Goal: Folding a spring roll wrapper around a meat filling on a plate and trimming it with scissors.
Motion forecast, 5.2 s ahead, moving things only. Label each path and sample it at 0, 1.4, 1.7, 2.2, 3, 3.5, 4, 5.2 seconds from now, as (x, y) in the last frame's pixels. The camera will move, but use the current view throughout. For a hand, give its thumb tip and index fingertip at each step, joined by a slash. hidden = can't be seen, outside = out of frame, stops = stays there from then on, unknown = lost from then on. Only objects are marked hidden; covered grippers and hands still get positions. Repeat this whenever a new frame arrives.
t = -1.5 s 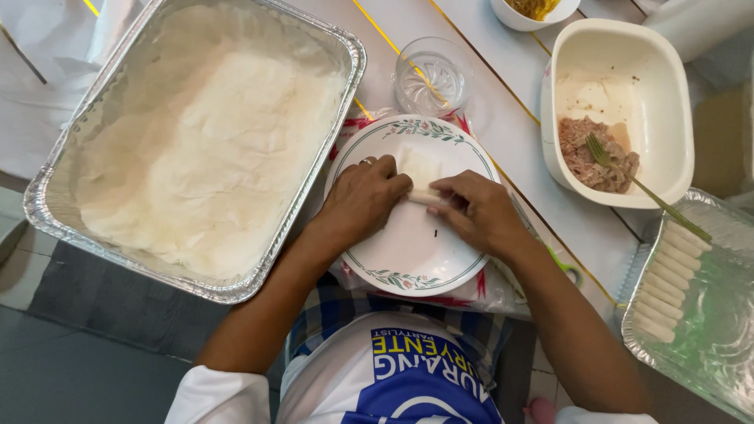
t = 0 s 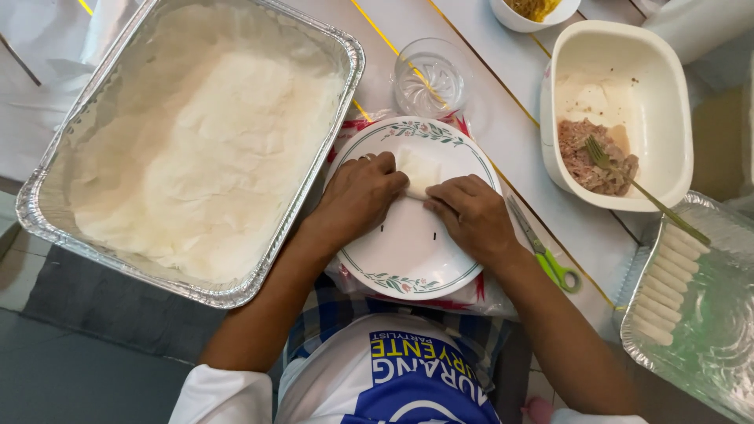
right hand: (430, 198)/(427, 189) (431, 191)/(431, 182) (431, 196)/(429, 191) (463, 182)/(458, 175) (434, 114)/(439, 97) (449, 121)/(446, 113) (435, 119)/(438, 98) (413, 214)/(397, 161)

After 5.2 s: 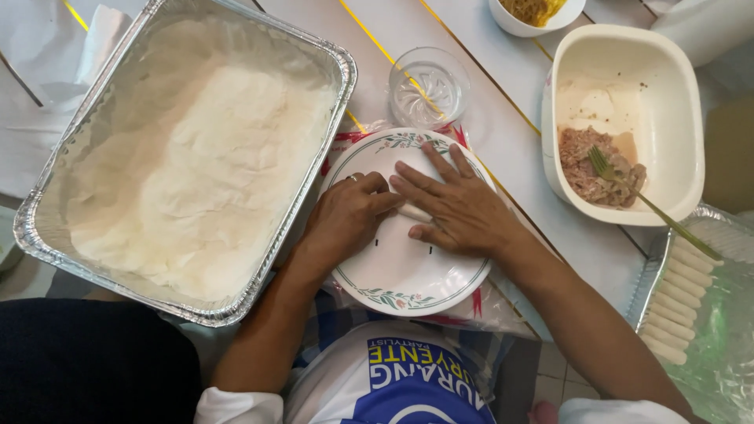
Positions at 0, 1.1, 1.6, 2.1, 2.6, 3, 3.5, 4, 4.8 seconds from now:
white spring roll: (411, 207) (411, 200) (413, 199) (412, 196) (413, 197) (416, 198) (411, 196) (411, 187) (413, 181)
left hand: (396, 206)/(403, 204) (393, 209)/(395, 203) (395, 210)/(399, 205) (394, 206)/(399, 199) (395, 202)/(398, 199) (399, 199)/(399, 198) (399, 200)/(402, 192) (401, 191)/(409, 181) (403, 183)/(405, 178)
right hand: (405, 233)/(391, 178) (421, 216)/(419, 207) (425, 213)/(424, 203) (426, 211)/(424, 199) (423, 208)/(426, 199) (422, 211)/(426, 193) (425, 200)/(421, 196) (427, 194)/(423, 189) (421, 189)/(422, 178)

